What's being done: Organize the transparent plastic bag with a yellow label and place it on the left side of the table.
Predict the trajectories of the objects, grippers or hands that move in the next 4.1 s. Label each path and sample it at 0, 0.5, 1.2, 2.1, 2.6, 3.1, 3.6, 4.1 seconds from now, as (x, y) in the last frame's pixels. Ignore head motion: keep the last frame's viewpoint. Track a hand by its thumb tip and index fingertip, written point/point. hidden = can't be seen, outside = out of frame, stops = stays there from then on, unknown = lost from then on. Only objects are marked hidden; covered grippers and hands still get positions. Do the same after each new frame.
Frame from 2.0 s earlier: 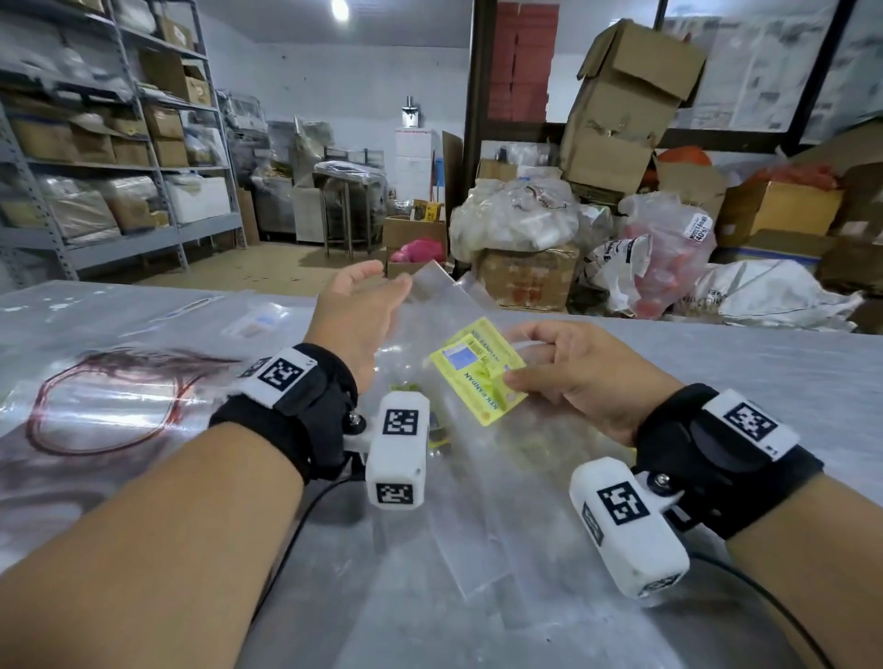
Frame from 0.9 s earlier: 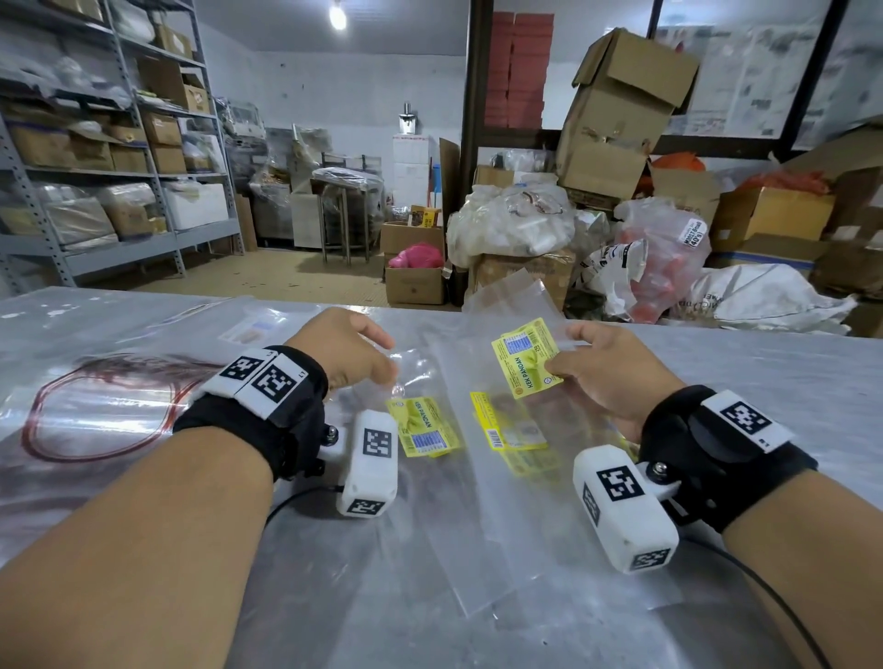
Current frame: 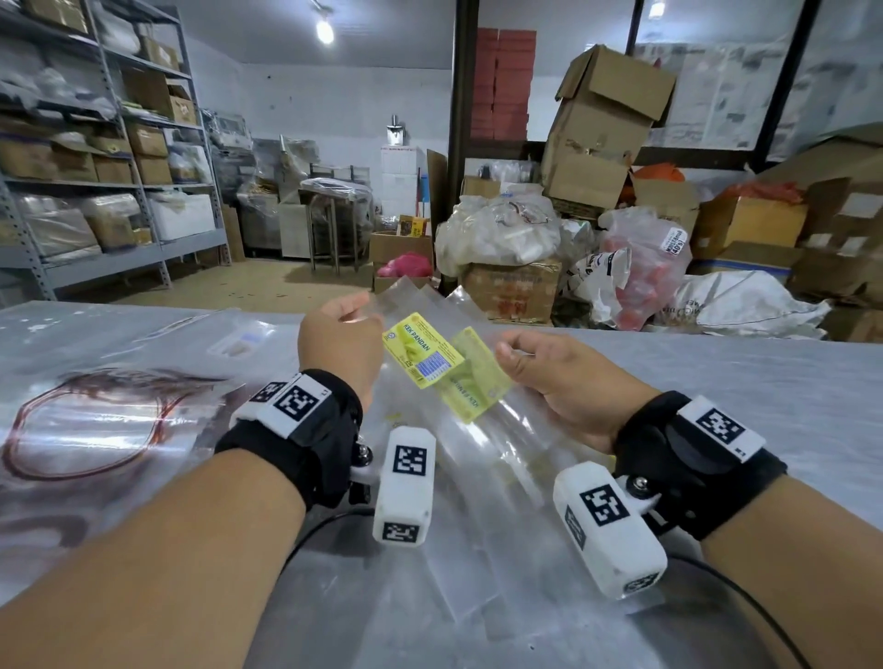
clear bags with yellow and blue labels: (476, 393) (487, 339) (456, 379) (470, 398) (437, 399) (428, 404) (428, 403) (433, 392)
clear bag with yellow and blue label: hidden hidden hidden hidden (511, 415) (508, 414) (512, 415) (582, 300)
left hand: (376, 320)/(367, 293) (446, 305)/(447, 332) (449, 366)/(430, 340) (462, 314)/(458, 332) (428, 388)/(422, 363) (415, 394)/(404, 361) (416, 391)/(414, 363) (426, 373)/(416, 353)
right hand: (483, 343)/(468, 350) (513, 341)/(516, 313) (552, 415)/(580, 397) (502, 341)/(525, 317) (506, 426)/(508, 405) (513, 434)/(506, 408) (511, 421)/(508, 417) (615, 283)/(608, 277)

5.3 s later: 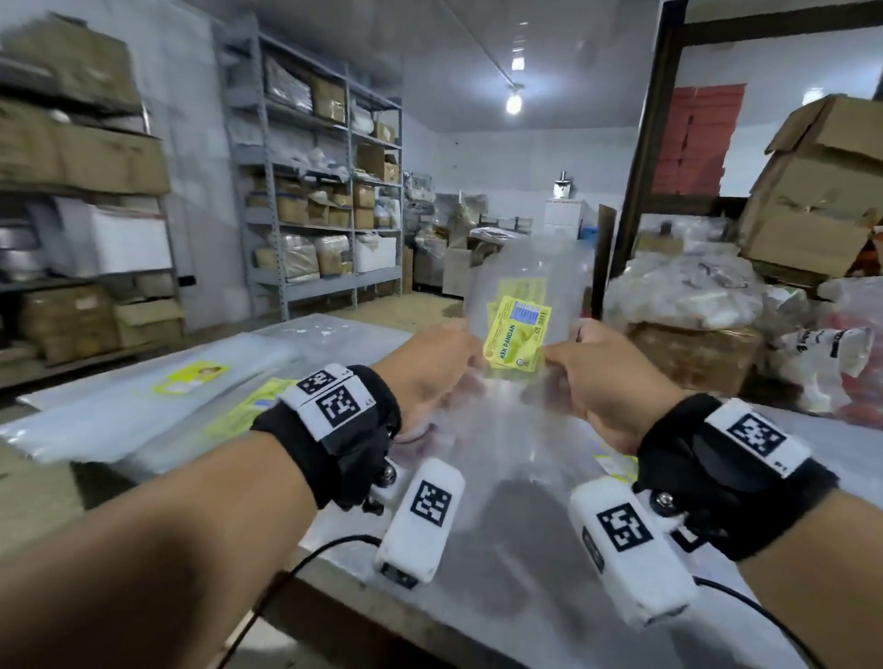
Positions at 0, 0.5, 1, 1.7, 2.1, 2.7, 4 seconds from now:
clear bags with yellow and blue labels: (517, 338) (262, 375) (249, 399) (249, 399) hidden hidden hidden
clear bags with yellow pastry labels: hidden hidden hidden (745, 482) (737, 483) (746, 472) (778, 434)
clear bag with yellow pastry label: hidden hidden hidden (655, 453) (665, 456) (644, 441) (639, 414)
left hand: (479, 364)/(489, 362) (197, 379)/(226, 355) (219, 344)/(234, 322) (623, 423)/(578, 392) (680, 494)/(623, 407) (649, 484)/(612, 410) (636, 474)/(607, 410)
right hand: (543, 352)/(545, 343) (295, 386)/(289, 391) (328, 358)/(327, 349) (725, 405)/(724, 397) (761, 487)/(781, 466) (768, 504)/(787, 501) (798, 420)/(777, 419)

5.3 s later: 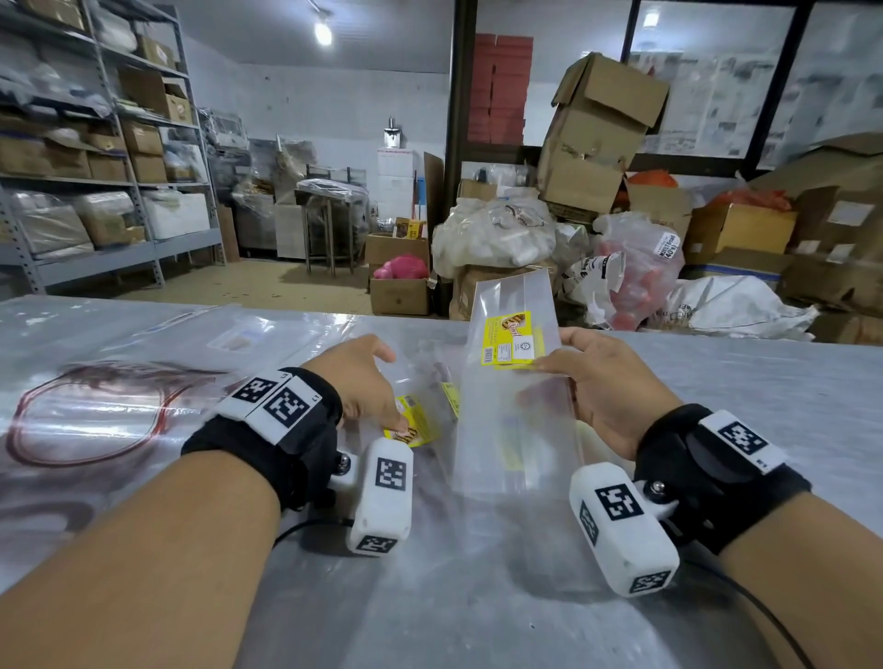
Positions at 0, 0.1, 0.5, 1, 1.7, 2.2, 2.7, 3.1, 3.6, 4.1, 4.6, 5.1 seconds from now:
clear bags with yellow pastry labels: (512, 379) (512, 378) (513, 384) (514, 388) (475, 387) (456, 382) (445, 393) (458, 405) (475, 401) (472, 428) (465, 425) (460, 425)
clear bag with yellow pastry label: (410, 421) (401, 410) (369, 357) (382, 318) hidden hidden hidden hidden hidden hidden hidden hidden
clear bag with yellow pastry label: hidden hidden hidden hidden hidden hidden (573, 416) (532, 344) hidden hidden hidden hidden
clear bags with yellow pastry labels: hidden hidden hidden hidden hidden hidden hidden hidden hidden (552, 415) (552, 415) (535, 407)
left hand: (404, 432)/(394, 365) (390, 404)/(379, 334) (351, 350)/(347, 266) (359, 289)/(369, 269) (455, 352)/(464, 351) (447, 334)/(454, 338) (460, 345)/(449, 345) (449, 344)/(451, 355) (448, 327)/(453, 329) (455, 381)/(467, 360) (445, 378)/(456, 356) (440, 379)/(454, 357)
right hand: (535, 363)/(523, 343) (535, 363)/(523, 343) (535, 365)/(522, 347) (535, 367)/(519, 350) (513, 356)/(498, 327) (536, 334)/(513, 346) (575, 405)/(575, 368) (529, 313)/(527, 290) (502, 367)/(499, 335) (579, 400)/(566, 390) (580, 421)/(582, 418) (544, 423)/(549, 408)

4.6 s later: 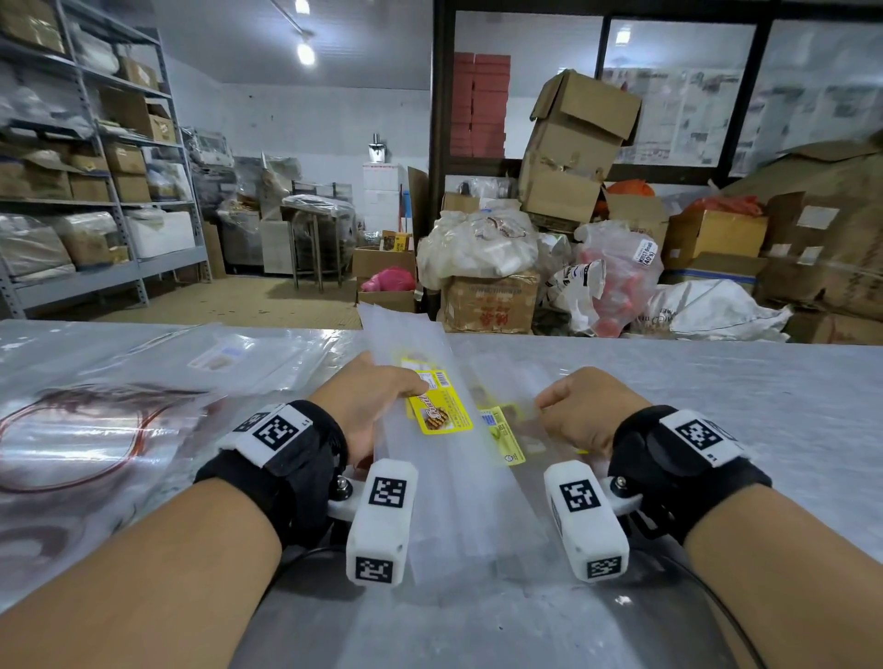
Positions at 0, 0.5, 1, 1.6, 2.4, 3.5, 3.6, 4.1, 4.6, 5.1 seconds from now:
clear bags with yellow pastry labels: (441, 435) (437, 435) (435, 431) (443, 412) (445, 434) stops
clear bags with yellow pastry labels: (524, 421) (510, 414) (506, 394) (514, 362) (610, 290) hidden hidden hidden hidden hidden
clear bag with yellow pastry label: hidden hidden hidden hidden hidden (536, 417) (536, 417) (544, 404) (611, 331) (614, 321)
left hand: (422, 389)/(432, 367) (418, 390)/(431, 369) (420, 386)/(431, 362) (431, 367)/(443, 330) (429, 388)/(435, 357) (414, 394)/(417, 374) stops
right hand: (554, 426)/(557, 424) (519, 429)/(524, 415) (533, 417)/(535, 419) (507, 371)/(496, 357) (624, 297)/(641, 286) (534, 421)/(545, 391) (524, 425)/(552, 403) (520, 433)/(548, 373) (607, 313)/(618, 309) (671, 286)/(653, 304)

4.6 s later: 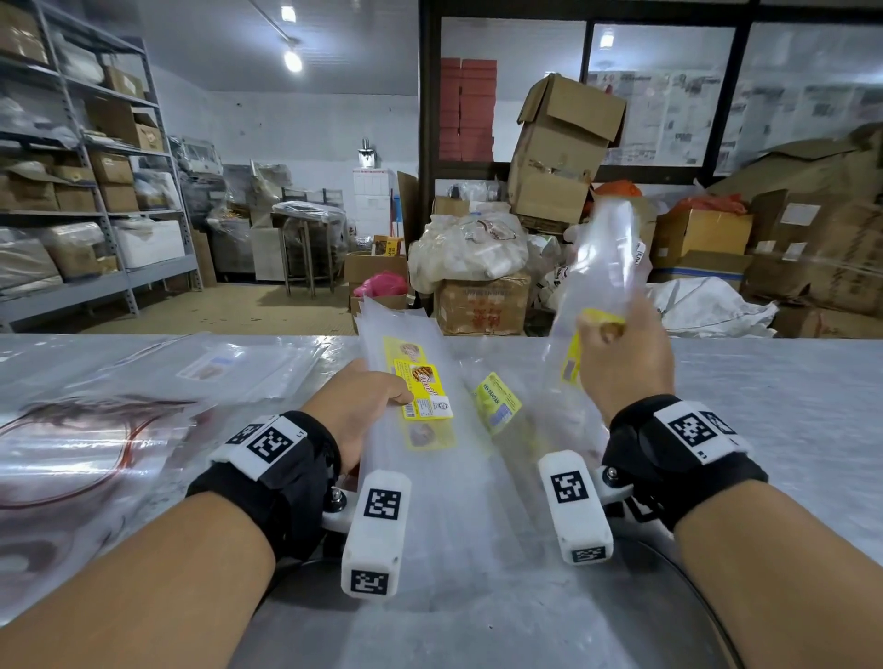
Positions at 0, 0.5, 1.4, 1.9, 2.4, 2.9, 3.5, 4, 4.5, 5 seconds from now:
clear bags with yellow pastry labels: (428, 435) (433, 434) (435, 435) (425, 437) (427, 437) (424, 438) (434, 436) (456, 411) (380, 304) outside
clear bag with yellow pastry label: hidden hidden (537, 445) (537, 445) (534, 444) (539, 420) (576, 319) hidden hidden hidden
left hand: (402, 403)/(401, 380) (408, 400)/(404, 378) (414, 406)/(419, 381) (394, 397)/(402, 378) (397, 400)/(397, 378) (396, 400)/(396, 382) (403, 401)/(408, 377) (435, 354)/(446, 342) (350, 252)/(362, 235) outside
right hand: (591, 314)/(602, 310) (652, 286)/(636, 304) (515, 369)/(508, 354) (510, 424)/(510, 393) (506, 432)/(534, 428) (520, 400)/(532, 383) (601, 283)/(584, 285) (464, 363)/(461, 370) (400, 310)/(390, 280) outside

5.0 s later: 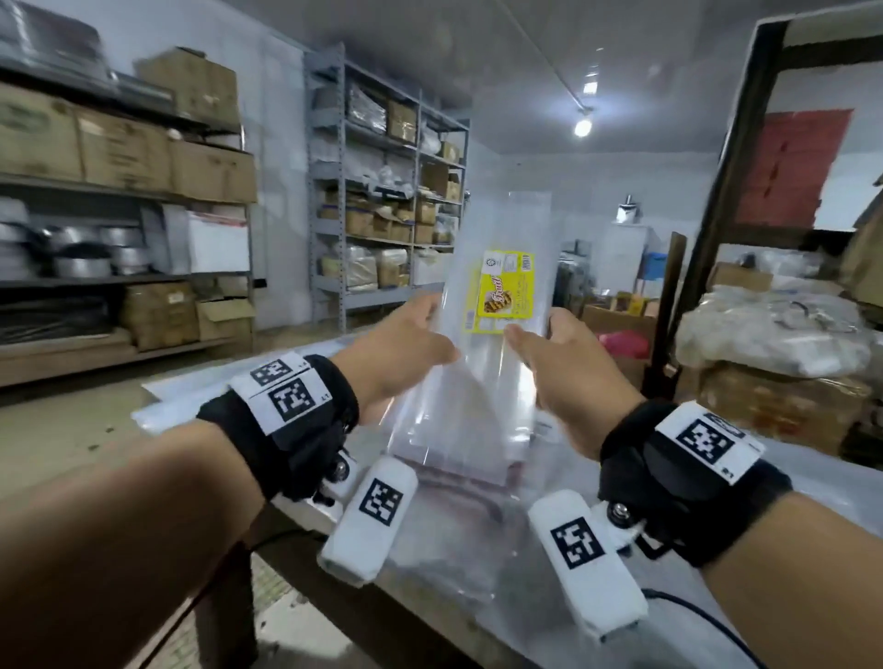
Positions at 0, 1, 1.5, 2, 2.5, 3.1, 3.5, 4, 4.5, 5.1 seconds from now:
clear bags with yellow pastry labels: (486, 331) (279, 374) hidden hidden hidden hidden hidden hidden hidden hidden
clear bag with yellow and blue label: hidden hidden hidden (818, 579) (818, 579) (847, 591) (864, 555) outside stops
clear bag with yellow and blue label: hidden hidden hidden hidden hidden (842, 571) (842, 571) (842, 571) (813, 555) (805, 479)
left hand: (463, 355)/(475, 315) (220, 373)/(229, 370) (464, 342)/(469, 334) (853, 530)/(796, 497) (788, 542)/(811, 496) (808, 547)/(783, 502) (789, 508)/(765, 475) (759, 551)/(734, 523) (761, 550)/(714, 523) (725, 446)/(698, 400)
right hand: (508, 325)/(506, 326) (333, 351)/(334, 351) (563, 358)/(563, 358) outside (862, 602)/outside (873, 607)/outside outside outside outside outside

